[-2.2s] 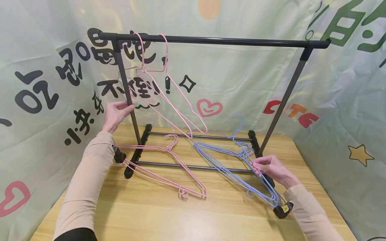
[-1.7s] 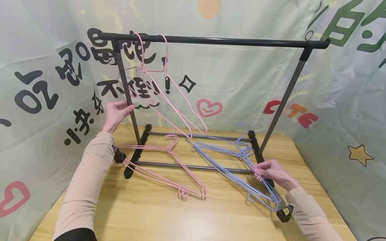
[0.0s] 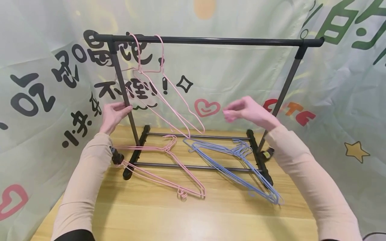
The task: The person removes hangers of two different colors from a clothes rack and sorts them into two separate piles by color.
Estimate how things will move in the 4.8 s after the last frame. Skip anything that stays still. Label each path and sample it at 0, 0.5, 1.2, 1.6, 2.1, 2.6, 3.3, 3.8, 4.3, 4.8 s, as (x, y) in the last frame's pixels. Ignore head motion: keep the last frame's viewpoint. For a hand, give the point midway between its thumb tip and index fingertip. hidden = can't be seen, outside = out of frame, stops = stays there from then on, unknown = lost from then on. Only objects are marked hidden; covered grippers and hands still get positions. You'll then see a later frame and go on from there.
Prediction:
pink clothes hanger: (165, 92) (165, 92) (167, 93) (171, 90) (184, 94) (194, 107) (195, 142) (185, 154) (170, 165) (163, 167)
right hand: (227, 113) (188, 104) (186, 106) (193, 105) (206, 109) (218, 123) (219, 152) (209, 163) (196, 169) (185, 171)

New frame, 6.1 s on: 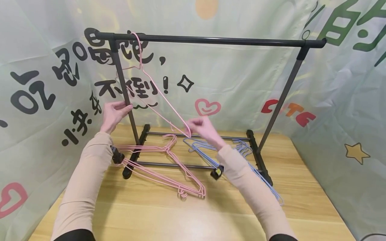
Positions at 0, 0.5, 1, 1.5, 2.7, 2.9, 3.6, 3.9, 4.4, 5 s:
pink clothes hanger: (150, 93) (149, 93) (149, 94) (151, 90) (173, 115) (178, 122) (188, 142) (187, 148) (180, 154) (166, 162)
right hand: (187, 127) (168, 105) (168, 105) (169, 103) (197, 130) (202, 136) (216, 153) (217, 158) (210, 163) (193, 167)

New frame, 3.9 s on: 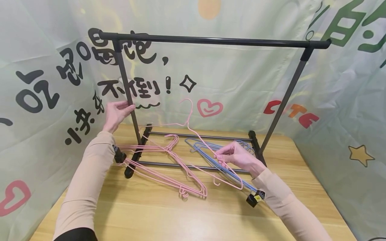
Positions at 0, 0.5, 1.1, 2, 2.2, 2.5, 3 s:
pink clothes hanger: (189, 148) (182, 155) (168, 162) (165, 165) stops
right hand: (219, 158) (212, 164) (195, 167) (189, 171) (190, 171) (191, 172) (192, 175)

